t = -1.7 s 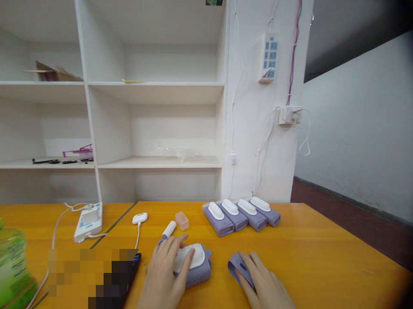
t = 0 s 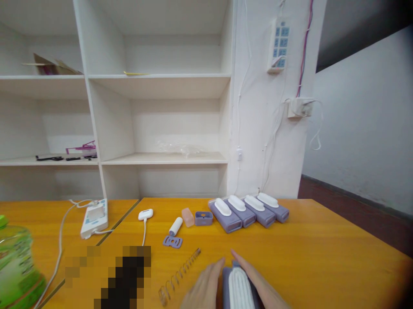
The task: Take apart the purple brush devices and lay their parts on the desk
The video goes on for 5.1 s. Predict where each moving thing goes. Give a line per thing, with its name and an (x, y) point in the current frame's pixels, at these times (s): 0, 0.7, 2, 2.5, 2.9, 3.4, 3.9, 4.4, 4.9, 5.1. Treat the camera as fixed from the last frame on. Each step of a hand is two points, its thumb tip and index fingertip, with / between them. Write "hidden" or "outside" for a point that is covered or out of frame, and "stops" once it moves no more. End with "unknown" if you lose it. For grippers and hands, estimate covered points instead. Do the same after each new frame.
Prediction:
purple brush device body: (239, 290) (229, 298) (231, 307) outside outside outside (251, 302) outside outside outside
white oval brush head: (240, 289) (230, 298) (231, 307) outside outside (245, 287) (250, 267) (246, 299) outside outside
left hand: (229, 308)/(221, 263) outside/(223, 267) outside/(215, 262) outside/(217, 264) outside/(219, 271) outside/(215, 251) outside/(218, 255) outside/(220, 258) outside/(223, 266) outside/(226, 266)
right hand: outside/(233, 257) outside/(229, 264) outside/(225, 271) outside/(225, 276) outside/(227, 274) (245, 301)/(237, 254) (252, 265)/(240, 272) outside/(237, 259) outside/(234, 262) outside/(230, 271)

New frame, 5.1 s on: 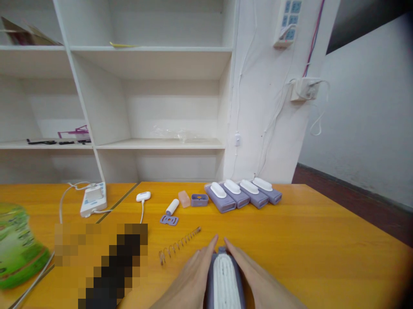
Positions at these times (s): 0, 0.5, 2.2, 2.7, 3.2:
purple brush device body: (225, 282) (222, 280) hidden hidden (228, 254)
white oval brush head: (225, 282) (222, 280) hidden hidden (210, 253)

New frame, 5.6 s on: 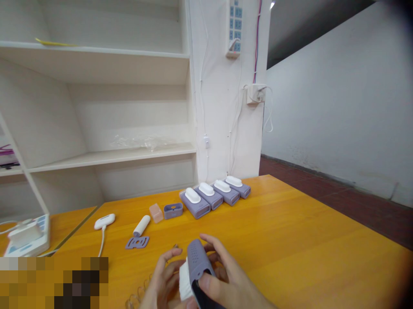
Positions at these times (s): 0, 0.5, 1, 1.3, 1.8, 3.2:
purple brush device body: (202, 273) (201, 274) (212, 263) (217, 249) (206, 255) (205, 258)
metal coil spring: (143, 288) (143, 288) (143, 288) (148, 250) (135, 258) (135, 258)
right hand: (202, 279)/(200, 239) (203, 277)/(200, 240) (212, 241)/(202, 236) (220, 234)/(212, 235) (220, 235)/(214, 232) (210, 240)/(213, 233)

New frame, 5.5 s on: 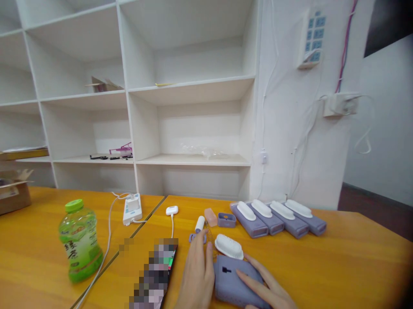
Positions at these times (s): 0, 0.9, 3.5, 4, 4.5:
purple brush device body: (239, 282) (218, 246) (215, 240) stops
white oval brush head: (229, 246) (222, 226) (216, 221) stops
purple end cap: (226, 220) (225, 216) (211, 212) stops
metal coil spring: (209, 236) hidden (190, 220) stops
translucent pink cap: (210, 217) (210, 216) (198, 214) stops
small white roller: (200, 224) (199, 223) (179, 227) stops
purple brush device with white head: (249, 219) (249, 219) hidden (289, 302) (288, 306)
left hand: (207, 247)/(206, 232) (224, 259)/(225, 239) unknown

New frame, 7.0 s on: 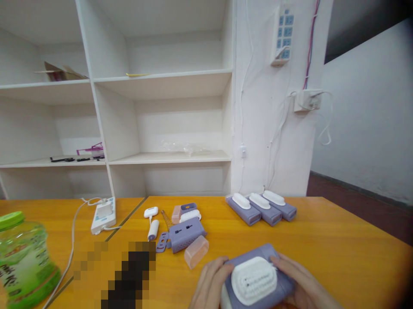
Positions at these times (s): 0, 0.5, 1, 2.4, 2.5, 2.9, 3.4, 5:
purple brush device with white head: (256, 281) (256, 287) (256, 285) (257, 282) (258, 283) (259, 283) (260, 279) (250, 289)
small white roller: (225, 297) (222, 295) (224, 295) outside outside outside outside (203, 263)
right hand: (268, 254)/(262, 262) (274, 270)/(265, 275) (267, 258)/(265, 257) unknown

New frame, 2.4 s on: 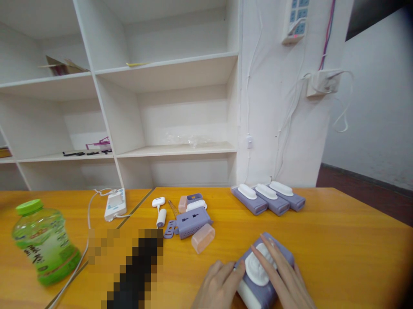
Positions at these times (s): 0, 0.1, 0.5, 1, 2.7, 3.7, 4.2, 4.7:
purple brush device with white head: (263, 268) (263, 268) (265, 268) (266, 265) (256, 274) (257, 268) (261, 276) (259, 274)
small white roller: (248, 294) (248, 295) (250, 295) (246, 297) (210, 249) (210, 243) (204, 256) (204, 256)
left hand: (246, 308)/(243, 263) outside/(245, 264) outside/(246, 264) outside/(248, 263) (229, 289)/(230, 251) outside/(231, 247) outside/(234, 250) outside/(233, 250)

